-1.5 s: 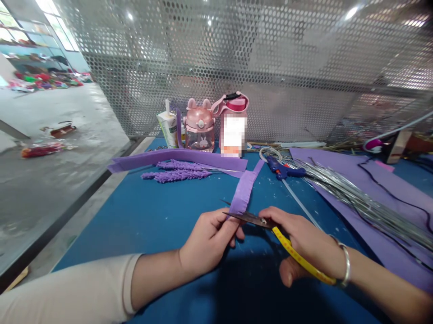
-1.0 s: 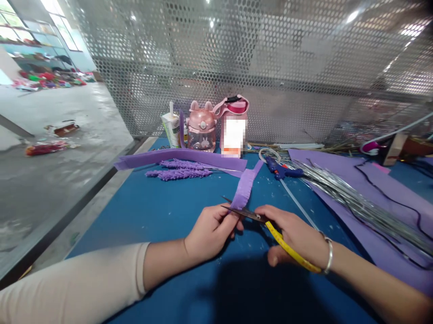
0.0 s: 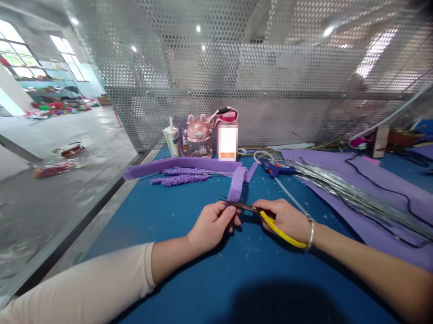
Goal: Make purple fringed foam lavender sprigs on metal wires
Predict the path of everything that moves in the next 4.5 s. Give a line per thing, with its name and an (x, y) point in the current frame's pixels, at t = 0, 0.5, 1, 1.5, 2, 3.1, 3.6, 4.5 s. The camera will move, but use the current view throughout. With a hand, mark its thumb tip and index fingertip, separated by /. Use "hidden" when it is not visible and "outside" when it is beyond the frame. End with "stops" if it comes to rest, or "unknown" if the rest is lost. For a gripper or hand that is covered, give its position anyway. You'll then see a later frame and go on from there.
right hand: (263, 221)/(255, 218) (261, 221)/(253, 213) (259, 247)/(250, 215) (258, 237)/(255, 218) (259, 235)/(257, 220) (263, 251)/(255, 215) (260, 238)/(255, 218) (263, 244)/(257, 216)

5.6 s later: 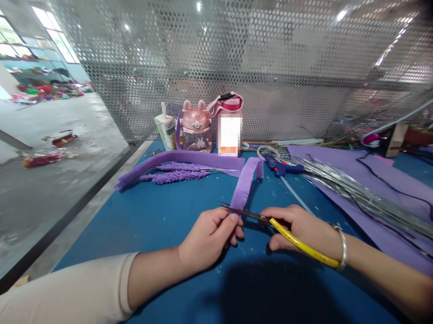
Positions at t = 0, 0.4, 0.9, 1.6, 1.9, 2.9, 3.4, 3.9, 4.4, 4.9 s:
scissors with yellow and red handles: (269, 221) (271, 219) (271, 221) (270, 222) (269, 220) (271, 221) (270, 220) (295, 219) (297, 209) (271, 222)
fringed purple foam strip: (244, 182) (244, 182) (242, 181) (250, 183) (244, 182) (242, 181) (243, 181) (244, 181) (271, 225) (271, 225)
left hand: (239, 213)/(243, 226) (237, 213)/(240, 225) (234, 212)/(240, 224) (235, 214)/(241, 227) (236, 212)/(240, 222) (230, 211)/(238, 227) (233, 211)/(239, 226) (232, 212)/(236, 228) (253, 262)/(238, 281) (233, 194)/(234, 191)
right hand: (267, 246)/(262, 227) (272, 258)/(265, 226) (279, 275)/(263, 224) (267, 249)/(261, 227) (265, 241)/(262, 227) (269, 263)/(261, 222) (265, 248)/(262, 226) (299, 266)/(279, 224) (295, 225)/(306, 210) (276, 260)/(274, 226)

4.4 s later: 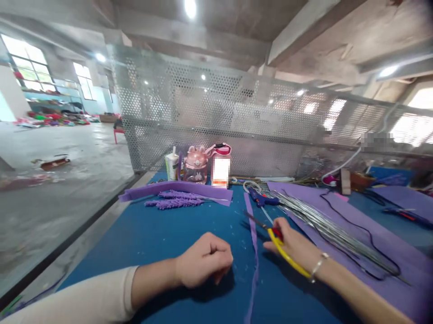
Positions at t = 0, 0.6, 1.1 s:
scissors with yellow and red handles: (270, 231) (252, 244) (252, 244)
left hand: (233, 260)/(223, 275) (222, 216)/(223, 215) (207, 168)/(181, 159)
right hand: (268, 244)/(277, 233) (255, 276)/(255, 248) (264, 264)/(254, 242)

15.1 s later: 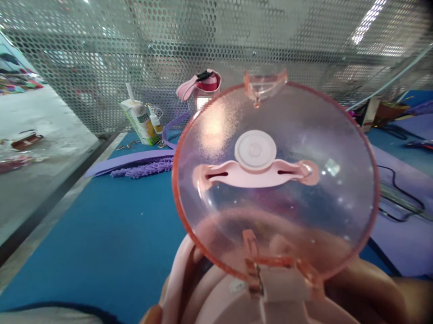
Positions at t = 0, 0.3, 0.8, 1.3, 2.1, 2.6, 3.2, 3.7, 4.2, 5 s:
scissors with yellow and red handles: hidden hidden hidden hidden (266, 220) (266, 220) (266, 220) (266, 220) (263, 219) (287, 206)
pink water bottle with bunny ears: hidden hidden hidden (232, 223) (228, 253) (179, 140) (164, 104) (174, 117) stops

